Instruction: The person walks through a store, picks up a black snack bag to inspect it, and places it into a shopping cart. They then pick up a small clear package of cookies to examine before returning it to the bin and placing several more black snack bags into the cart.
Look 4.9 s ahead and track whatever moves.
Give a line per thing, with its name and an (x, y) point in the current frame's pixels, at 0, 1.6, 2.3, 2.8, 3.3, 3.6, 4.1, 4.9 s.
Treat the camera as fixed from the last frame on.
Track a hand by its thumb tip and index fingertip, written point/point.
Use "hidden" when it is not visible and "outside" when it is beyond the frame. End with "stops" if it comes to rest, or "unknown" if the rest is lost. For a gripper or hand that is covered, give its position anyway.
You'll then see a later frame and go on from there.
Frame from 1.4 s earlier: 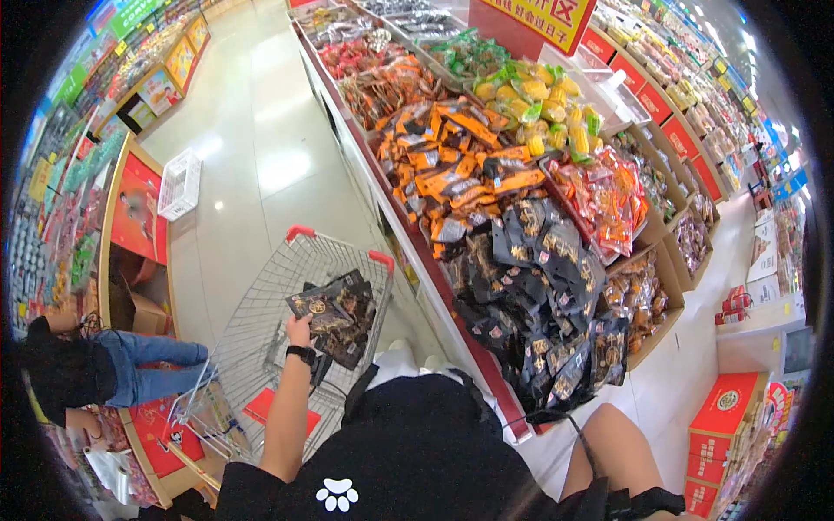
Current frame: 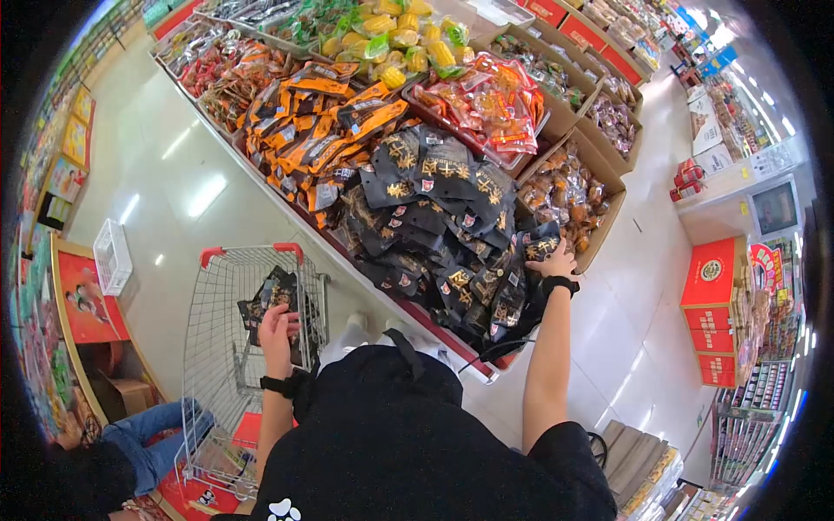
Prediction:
black snack bag with gold lettering: (542, 244) (320, 291) stops
left hand: (284, 314)/(286, 307) (303, 312)/(305, 302) stops

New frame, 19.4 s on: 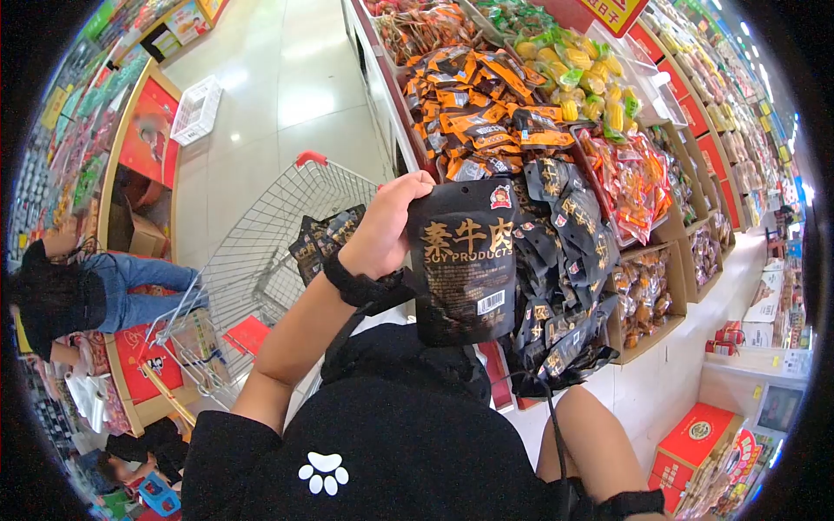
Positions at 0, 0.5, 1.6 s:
black snack bag with gold lettering: (463, 260) (449, 275) (425, 263)
left hand: (426, 186)/(431, 194) (423, 193)/(424, 207) (383, 293)/(375, 238)

